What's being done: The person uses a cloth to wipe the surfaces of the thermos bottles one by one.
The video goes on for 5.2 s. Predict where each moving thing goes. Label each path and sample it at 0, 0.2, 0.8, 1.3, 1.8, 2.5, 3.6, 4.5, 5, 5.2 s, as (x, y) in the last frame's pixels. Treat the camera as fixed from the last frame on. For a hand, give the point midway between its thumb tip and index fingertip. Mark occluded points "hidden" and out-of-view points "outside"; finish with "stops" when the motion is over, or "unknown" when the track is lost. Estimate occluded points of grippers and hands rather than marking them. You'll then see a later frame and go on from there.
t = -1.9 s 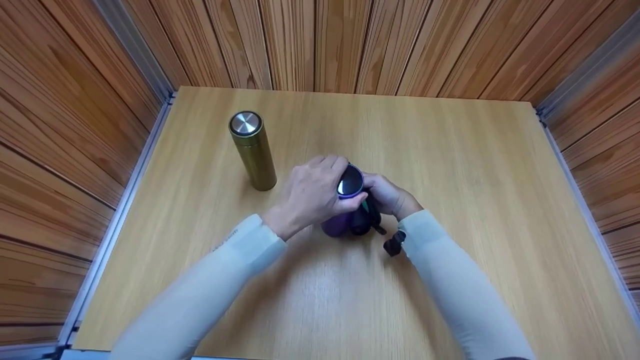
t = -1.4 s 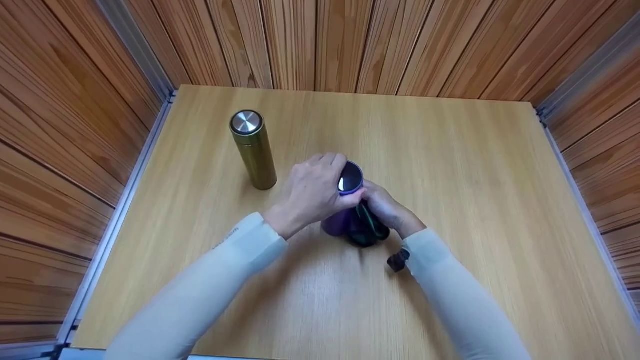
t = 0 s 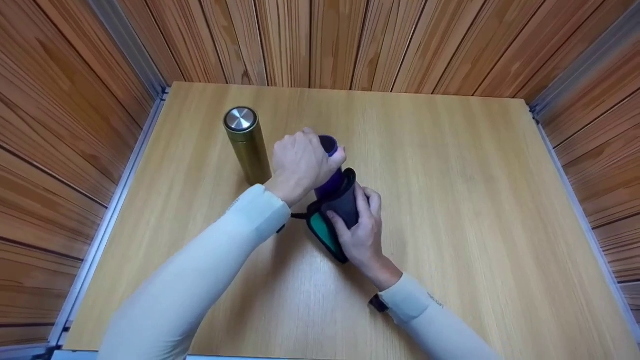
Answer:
purple thermos bottle: (328, 185) (327, 183) (323, 171) (323, 176) (321, 179) (323, 173) (324, 181) (324, 172) (326, 181) (326, 181)
dark gray and green cloth: (333, 217) (331, 212) (322, 196) (326, 203) (329, 205) (320, 198) (331, 213) (323, 199) (332, 226) (332, 223)
left hand: (329, 148) (327, 149) (322, 149) (320, 150) (316, 149) (318, 151) (319, 153) (324, 152) stops
right hand: (345, 196) (342, 191) (332, 175) (337, 181) (330, 184) (331, 171) (334, 194) (327, 181) (337, 201) (337, 197)

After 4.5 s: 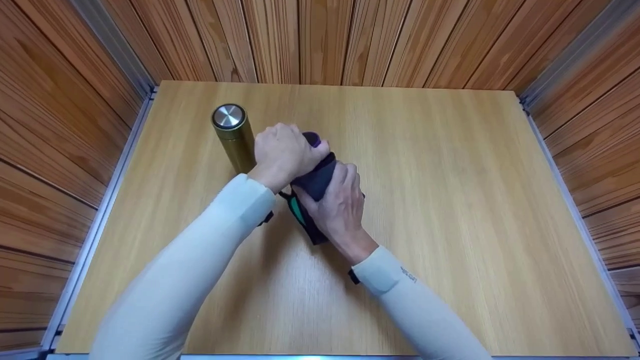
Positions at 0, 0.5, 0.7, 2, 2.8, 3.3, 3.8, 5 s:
purple thermos bottle: (314, 168) (316, 176) (317, 177) (321, 188) (327, 194) (326, 194) stops
dark gray and green cloth: (314, 195) (324, 222) (324, 219) (347, 227) (367, 199) (370, 171) (348, 167) (344, 171)
left hand: (313, 148) (315, 148) (315, 148) (323, 156) (341, 164) (339, 165) (334, 171) (337, 177)
right hand: (317, 177) (329, 197) (329, 193) (347, 205) (369, 179) (367, 154) (338, 149) (334, 144)

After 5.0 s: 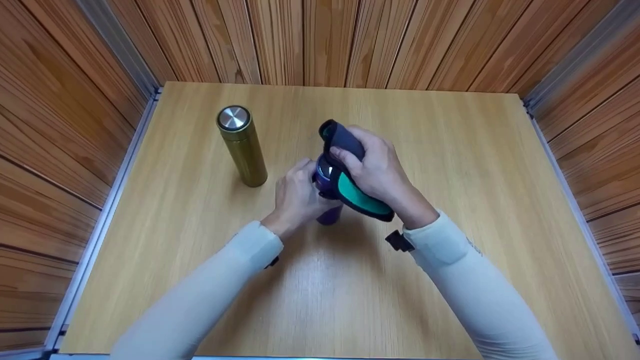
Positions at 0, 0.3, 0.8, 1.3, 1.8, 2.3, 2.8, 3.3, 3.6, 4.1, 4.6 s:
purple thermos bottle: (328, 192) (327, 191) (326, 204) (326, 206) (324, 196) (324, 205) (324, 196) (324, 190) (324, 183) (323, 175) (321, 167)
dark gray and green cloth: (349, 173) (352, 177) (338, 183) (340, 180) (345, 178) (335, 184) (342, 178) (349, 173) (353, 169) (356, 178) (369, 181)
left hand: (342, 179) (340, 180) (333, 182) (336, 177) (338, 181) (330, 180) (334, 177) (337, 172) (334, 164) (327, 155) (312, 143)
right hand: (339, 146) (341, 151) (326, 159) (325, 149) (340, 140) (330, 154) (335, 143) (342, 134) (354, 136) (349, 159) (368, 158)

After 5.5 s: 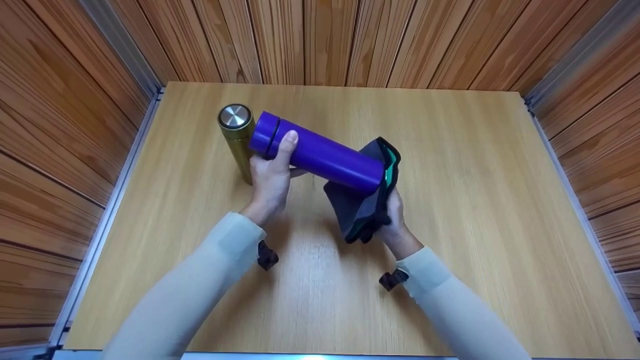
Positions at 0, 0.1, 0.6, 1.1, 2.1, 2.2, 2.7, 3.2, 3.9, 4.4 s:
purple thermos bottle: (319, 155) (320, 156) (322, 154) (319, 153) (321, 154) (320, 154) (317, 152) (313, 153) (315, 157) (309, 147)
left hand: (292, 133) (294, 134) (296, 133) (292, 132) (301, 135) (300, 135) (297, 137) (293, 136) (306, 141) (296, 133)

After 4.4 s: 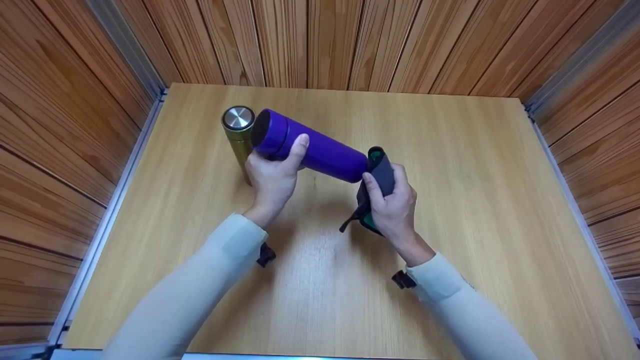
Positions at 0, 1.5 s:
dark gray and green cloth: (374, 192) (396, 197)
left hand: (300, 136) (323, 146)
right hand: (377, 173) (393, 183)

